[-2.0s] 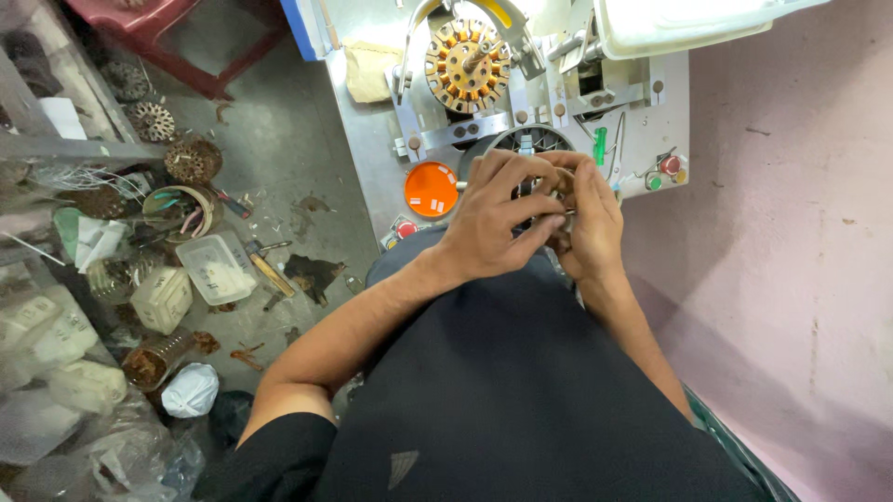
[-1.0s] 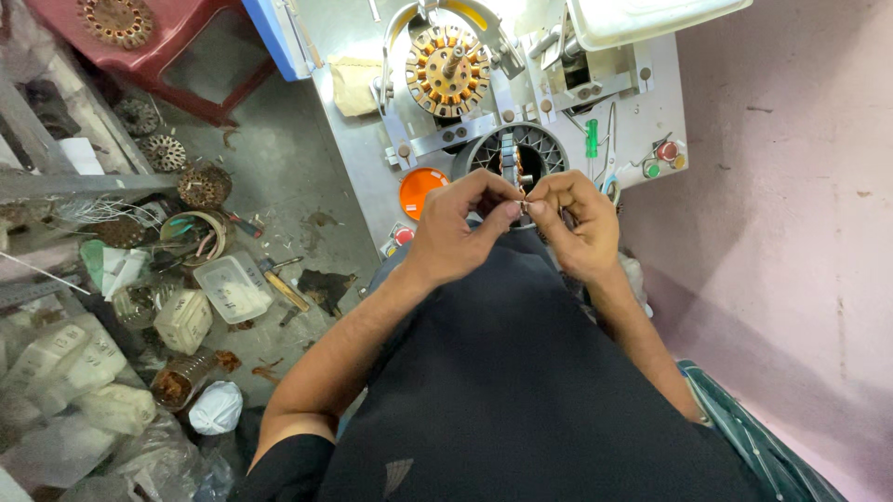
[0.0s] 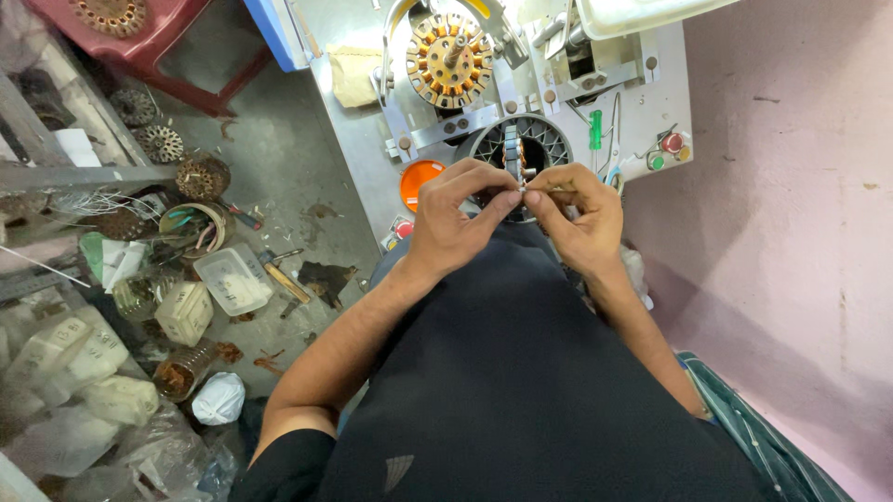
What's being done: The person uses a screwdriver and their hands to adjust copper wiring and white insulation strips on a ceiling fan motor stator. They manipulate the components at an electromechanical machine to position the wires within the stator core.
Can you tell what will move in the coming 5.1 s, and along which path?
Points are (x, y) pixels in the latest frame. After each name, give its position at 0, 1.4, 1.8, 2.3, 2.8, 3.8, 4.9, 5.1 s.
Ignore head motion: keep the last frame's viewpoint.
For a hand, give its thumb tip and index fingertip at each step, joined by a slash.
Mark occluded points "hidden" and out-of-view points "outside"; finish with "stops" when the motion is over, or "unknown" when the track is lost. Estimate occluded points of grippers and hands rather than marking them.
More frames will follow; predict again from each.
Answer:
copper-wound fan stator with shaft: (513, 159) (513, 181) (516, 179) (514, 177) (514, 140) (514, 140) (513, 166) (516, 168)
white insulation strip: (523, 191) (522, 163) (528, 176) (517, 174) hidden hidden hidden hidden
white insulation strip: hidden hidden hidden hidden (562, 207) (542, 190) (528, 147) (523, 147)
left hand: (516, 196)/(512, 185) (539, 231)/(524, 140) (507, 183)/(495, 152) (502, 181)/(503, 172) (547, 206)/(548, 194) (535, 196)/(528, 185) (541, 207)/(513, 106) (538, 220)/(519, 120)
right hand: (531, 194)/(536, 185) (531, 174)/(529, 161) (539, 181)/(543, 167) (530, 181)/(531, 168) (602, 136)/(530, 136) (550, 192)/(559, 183) (535, 156)/(537, 138) (529, 150)/(532, 136)

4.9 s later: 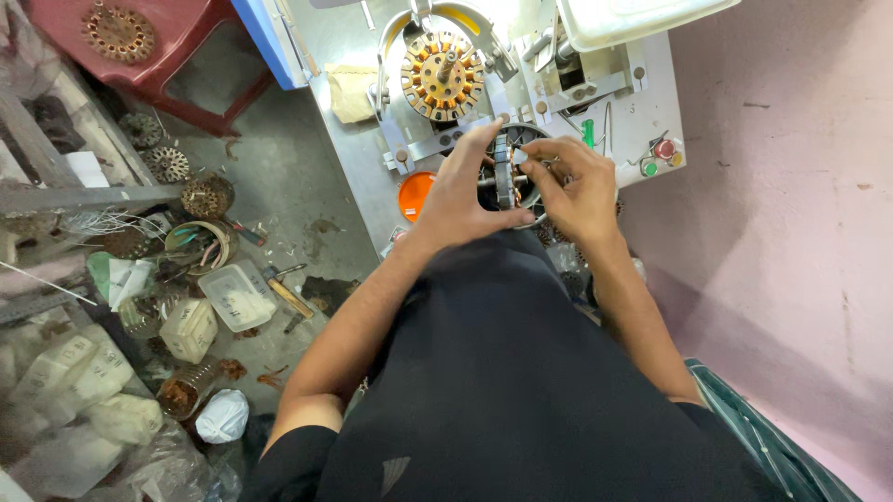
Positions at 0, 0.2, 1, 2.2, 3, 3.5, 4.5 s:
white insulation strip: (519, 156) (515, 157) (512, 177) (505, 174) hidden hidden hidden
white insulation strip: hidden hidden hidden hidden (529, 207) (526, 198) (507, 159)
left hand: (533, 213)/(502, 118) (532, 226)/(510, 132) (526, 231)/(507, 143) (491, 188)/(487, 144) (524, 203)/(519, 193) (516, 200)/(513, 190) (523, 229)/(499, 131)
right hand: (526, 165)/(528, 147) (521, 160)/(523, 146) (521, 183)/(522, 172) (513, 181)/(514, 164) (544, 196)/(554, 159) (536, 197)/(542, 186) (516, 163)/(515, 153)

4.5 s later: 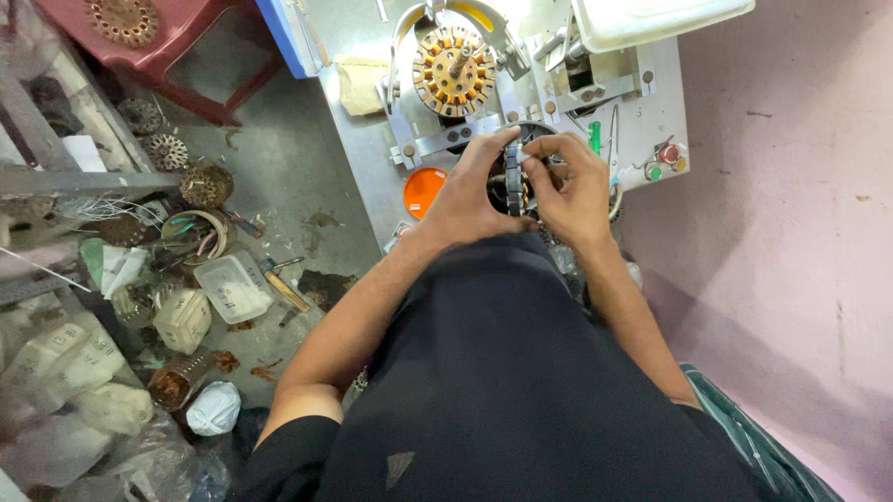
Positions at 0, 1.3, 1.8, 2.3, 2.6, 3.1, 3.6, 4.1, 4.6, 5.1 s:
copper-wound fan stator with shaft: (515, 179) (502, 183) (494, 185) (505, 177) (502, 179) (505, 172) (509, 164) stops
white insulation strip: (522, 153) (524, 162) (517, 167) (508, 171) hidden hidden hidden hidden hidden hidden
white insulation strip: hidden hidden hidden hidden hidden (539, 226) (550, 221) (531, 203) (533, 207) (528, 197)
left hand: (534, 226)/(516, 125) (530, 231)/(499, 136) (526, 216)/(496, 146) (490, 182)/(488, 172) (491, 184)/(489, 167) (527, 233)/(529, 217) (538, 229)/(535, 215) (524, 210)/(522, 199) stops
right hand: (530, 159)/(530, 148) (531, 171)/(533, 158) (527, 178)/(524, 169) (521, 178)/(521, 167) (523, 172)/(521, 168) (587, 151)/(535, 170) (573, 174)/(549, 190) (541, 204)/(547, 196) (538, 210)/(544, 205) (533, 202)/(536, 186)

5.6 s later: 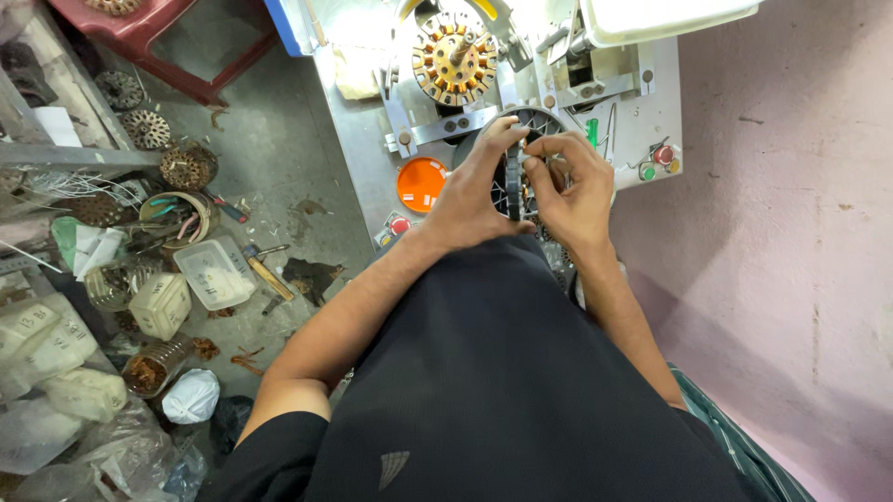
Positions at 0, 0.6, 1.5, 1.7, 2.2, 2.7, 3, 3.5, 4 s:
copper-wound fan stator with shaft: (515, 179) (515, 173) (515, 159) (515, 159) (514, 168) stops
white insulation strip: (523, 149) (538, 179) (521, 196) (519, 198) (520, 166) (518, 165) (519, 163) (516, 171) (519, 173)
left hand: (532, 227)/(520, 128) (532, 220)/(521, 148) (516, 213)/(516, 200) (512, 208)/(514, 199) (506, 182)/(500, 157) (505, 182)/(502, 161) (505, 180)/(501, 162) (498, 172)/(501, 168) (499, 173)/(502, 170)
right hand: (532, 158)/(534, 149) (543, 182)/(550, 164) (525, 213)/(530, 198) (522, 205)/(526, 189) (528, 169)/(529, 159) (528, 171)/(523, 163) (526, 174)/(530, 157) (525, 178)/(528, 169) (523, 175)/(527, 168)

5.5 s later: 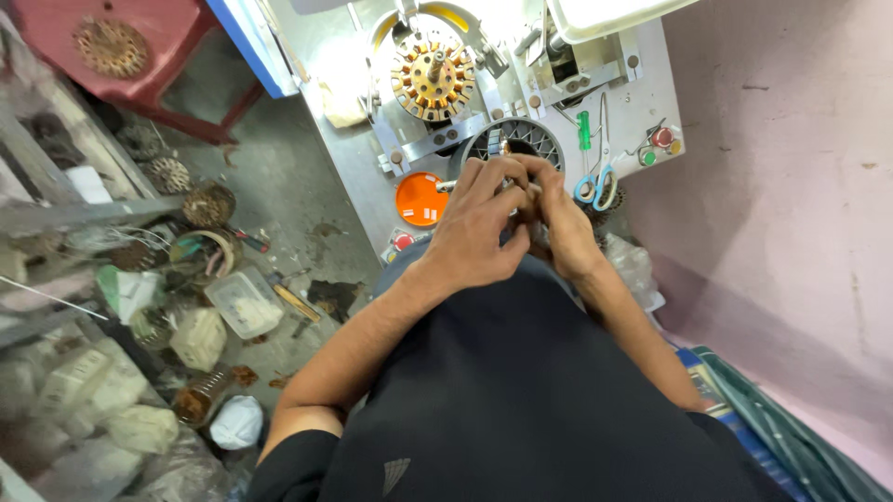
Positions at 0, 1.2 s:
left hand: (520, 224)/(523, 212) (491, 188)/(489, 173)
right hand: (554, 171)/(506, 163) (523, 197)/(521, 185)

